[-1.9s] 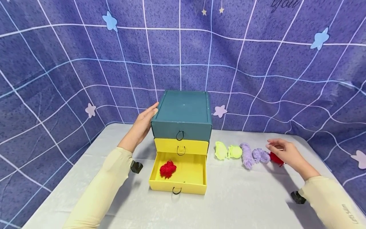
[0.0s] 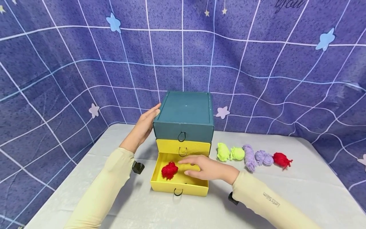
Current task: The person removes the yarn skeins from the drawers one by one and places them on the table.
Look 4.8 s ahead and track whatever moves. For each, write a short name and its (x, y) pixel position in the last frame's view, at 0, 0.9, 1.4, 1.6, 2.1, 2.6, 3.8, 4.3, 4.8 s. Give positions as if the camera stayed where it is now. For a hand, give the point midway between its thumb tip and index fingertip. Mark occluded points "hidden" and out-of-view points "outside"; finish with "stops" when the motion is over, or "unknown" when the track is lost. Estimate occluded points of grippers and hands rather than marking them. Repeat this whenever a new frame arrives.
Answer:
red yarn skein: (169, 170) (169, 170) (168, 172) (170, 173) (175, 173) (184, 170) (216, 164) (238, 159) (262, 155)
right hand: (178, 168) (167, 170) (166, 172) (167, 174) (171, 173) (179, 170) (213, 164) (235, 159) (258, 158)

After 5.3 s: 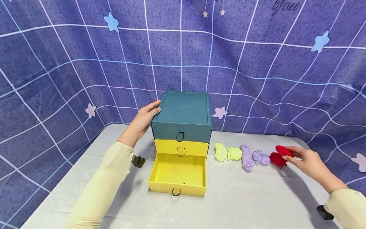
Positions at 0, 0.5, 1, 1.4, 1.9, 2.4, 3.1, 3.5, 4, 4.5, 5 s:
red yarn skein: (284, 151) (296, 154) (292, 159) stops
right hand: (280, 153) (293, 156) (289, 161) (287, 160) (279, 153) (254, 148) (219, 160) (200, 175) (177, 198) (175, 202) (175, 194)

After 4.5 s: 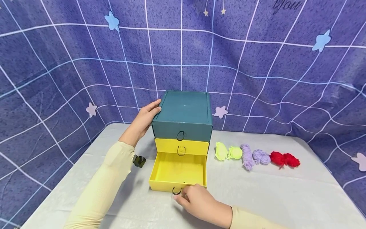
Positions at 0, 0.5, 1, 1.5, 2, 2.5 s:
yellow drawer with black loop handle: (179, 176) (179, 172) (181, 165) (182, 160) stops
right hand: (176, 201) (175, 193) (178, 178) (179, 169) stops

